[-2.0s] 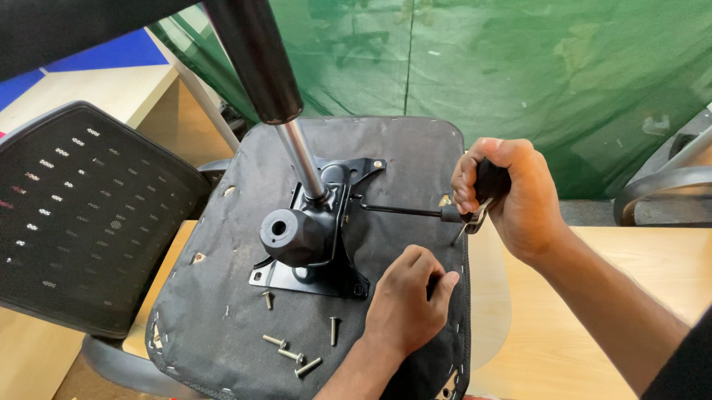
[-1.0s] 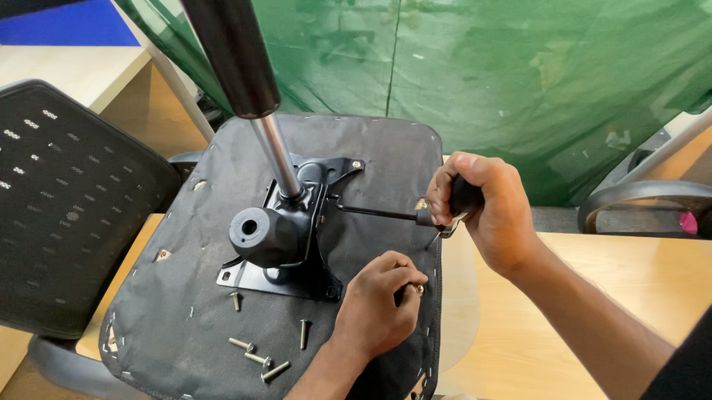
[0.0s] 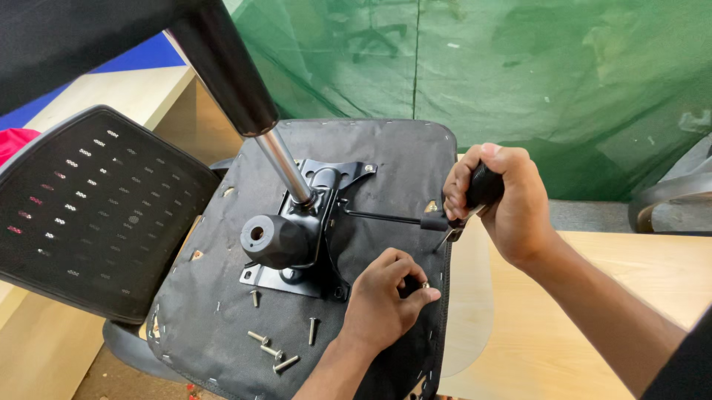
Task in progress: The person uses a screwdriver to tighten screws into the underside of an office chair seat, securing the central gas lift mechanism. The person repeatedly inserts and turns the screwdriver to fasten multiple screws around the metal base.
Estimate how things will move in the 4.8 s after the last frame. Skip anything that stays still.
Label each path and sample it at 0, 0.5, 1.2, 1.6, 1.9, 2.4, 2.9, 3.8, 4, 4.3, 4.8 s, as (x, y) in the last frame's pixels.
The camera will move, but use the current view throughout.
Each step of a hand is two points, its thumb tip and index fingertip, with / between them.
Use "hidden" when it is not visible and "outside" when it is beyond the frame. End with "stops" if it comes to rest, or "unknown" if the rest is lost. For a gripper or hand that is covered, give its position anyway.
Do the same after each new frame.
black-handled screwdriver: (478, 194) (476, 198) (473, 201) (471, 204) (465, 213) (447, 229) (460, 221) (484, 198) (478, 193) (477, 188) (478, 183)
left hand: (437, 295)/(418, 283) (438, 300)/(420, 282) (455, 291)/(419, 277) (434, 288)/(431, 276) (438, 288)/(427, 276) (454, 289)/(425, 282) (439, 288)/(425, 277) (444, 286)/(426, 282) (444, 290)/(425, 283) (433, 288)/(428, 283) (448, 292)/(425, 279)
right hand: (492, 149)/(469, 185) (484, 155)/(463, 196) (479, 159)/(460, 199) (473, 163)/(458, 198) (467, 174)/(452, 208) (439, 201)/(435, 231) (459, 186)/(446, 221) (494, 155)/(475, 186) (486, 149)/(468, 183) (486, 143)/(466, 178) (489, 135)/(469, 171)

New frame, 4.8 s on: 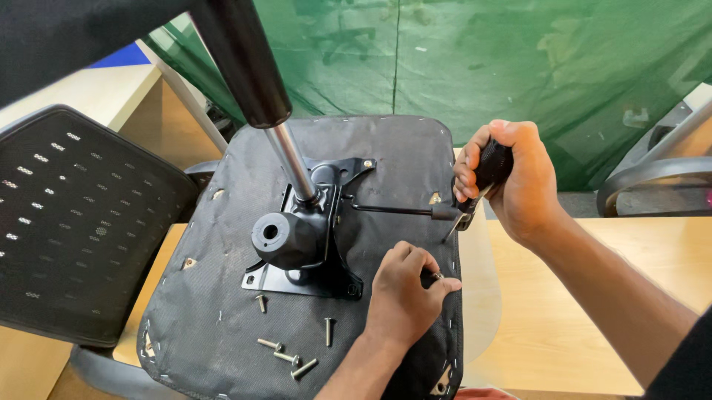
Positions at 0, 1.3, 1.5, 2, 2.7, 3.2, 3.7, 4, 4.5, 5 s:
black-handled screwdriver: (488, 174) (478, 182) (474, 182) (491, 188) (498, 181) (500, 182) (491, 188) (486, 197) (492, 196) (497, 194)
left hand: (455, 285)/(432, 273) (443, 279)/(427, 259) (447, 283)/(428, 259) (453, 284)/(429, 257) (462, 287)/(419, 264) (448, 288)/(426, 263) (447, 287)/(430, 261) (456, 282)/(429, 262) (441, 280)/(431, 259) (441, 281)/(424, 262)
right hand: (500, 126)/(478, 162) (483, 136)/(464, 176) (475, 139)/(460, 176) (497, 144)/(477, 182) (511, 138)/(488, 171) (513, 136)/(488, 171) (497, 141)/(474, 179) (490, 156)/(472, 191) (502, 152)/(478, 188) (507, 151)/(484, 187)

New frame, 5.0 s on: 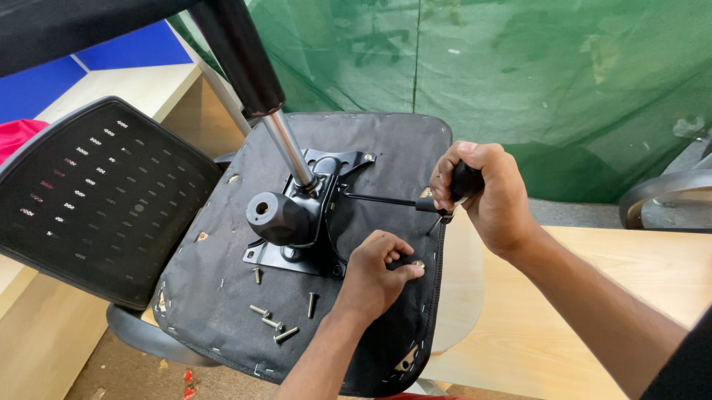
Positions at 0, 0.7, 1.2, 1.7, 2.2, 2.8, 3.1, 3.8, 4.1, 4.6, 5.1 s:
left hand: (422, 272)/(407, 253) (419, 270)/(415, 260) (435, 272)/(408, 269) (421, 274)/(418, 266) (439, 274)/(413, 270) (437, 270)/(411, 265) (421, 269)/(414, 262) (425, 270)/(413, 263) (425, 271)/(416, 260) (425, 268)/(422, 258) (434, 271)/(417, 265)
right hand: (470, 147)/(451, 181) (485, 143)/(463, 172) (482, 140)/(460, 170) (480, 141)/(457, 173) (471, 142)/(450, 176) (477, 144)/(456, 176) (481, 145)/(458, 176) (469, 148)/(451, 180) (469, 149)/(451, 180) (466, 154)/(448, 185) (471, 136)/(454, 167)

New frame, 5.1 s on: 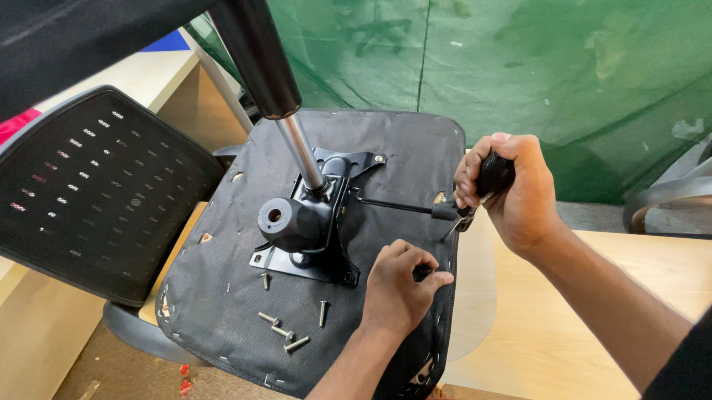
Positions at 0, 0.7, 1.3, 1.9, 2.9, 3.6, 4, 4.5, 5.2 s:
black-handled screwdriver: (489, 182) (481, 175) (467, 188) (458, 194) (452, 200) (455, 202) (475, 194) (471, 195) (451, 209)
left hand: (450, 277)/(432, 270) (433, 272)/(433, 265) (434, 273)/(431, 264) (432, 275)/(429, 266) (437, 274)/(433, 269) (428, 274)/(441, 267) (435, 275)/(431, 269) (431, 271)/(430, 269) (431, 269)/(436, 267)
right hand: (501, 140)/(480, 171) (496, 133)/(472, 167) (476, 145)/(457, 183) (466, 153)/(449, 190) (456, 163)/(443, 196) (461, 164)/(447, 198) (487, 155)/(465, 186) (484, 157)/(463, 188) (454, 177)/(440, 204)

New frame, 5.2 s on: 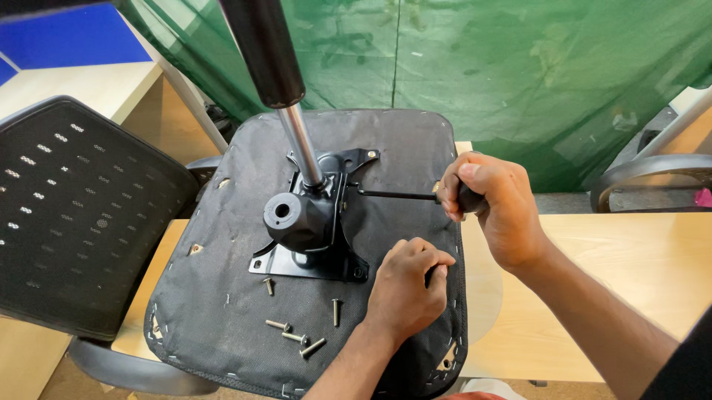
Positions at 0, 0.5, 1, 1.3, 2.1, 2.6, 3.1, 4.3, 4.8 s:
black-handled screwdriver: (469, 201) (483, 195) (526, 181) (531, 198) (501, 210) (507, 202) (506, 216) (510, 205) (516, 183)
silver screw: hidden hidden (442, 265) (443, 265) (441, 266) (440, 270) (441, 265) (450, 270) (452, 277)
left hand: (443, 267)/(448, 264) (451, 271)/(437, 269) (452, 273)/(435, 266) (440, 269)/(442, 260) (438, 269)/(438, 263) (433, 267)/(435, 264) (433, 266)/(439, 260) (442, 279)/(447, 262) (451, 282)/(442, 276)
right hand: (472, 169)/(456, 198) (493, 157)/(470, 191) (562, 128)/(522, 163) (561, 140)/(524, 181) (530, 161)/(499, 190) (565, 139)/(515, 168) (543, 191)/(518, 182) (537, 136)/(505, 182) (545, 121)/(523, 159)

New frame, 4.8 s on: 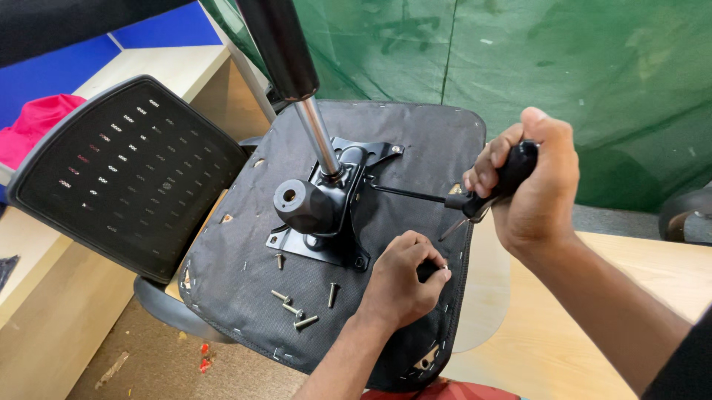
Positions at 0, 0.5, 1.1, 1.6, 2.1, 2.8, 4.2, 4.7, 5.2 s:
black-handled screwdriver: (505, 179) (494, 176) (486, 184) (484, 177) (484, 176) (473, 183) (483, 180) stops
right hand: (539, 116)/(516, 155) (511, 118)/(493, 157) (498, 137)/(478, 170) (496, 125)/(476, 161) (500, 124)/(477, 158) (483, 137)/(464, 170) (498, 133)/(475, 164) (503, 136)/(481, 167) (505, 136)/(481, 166)

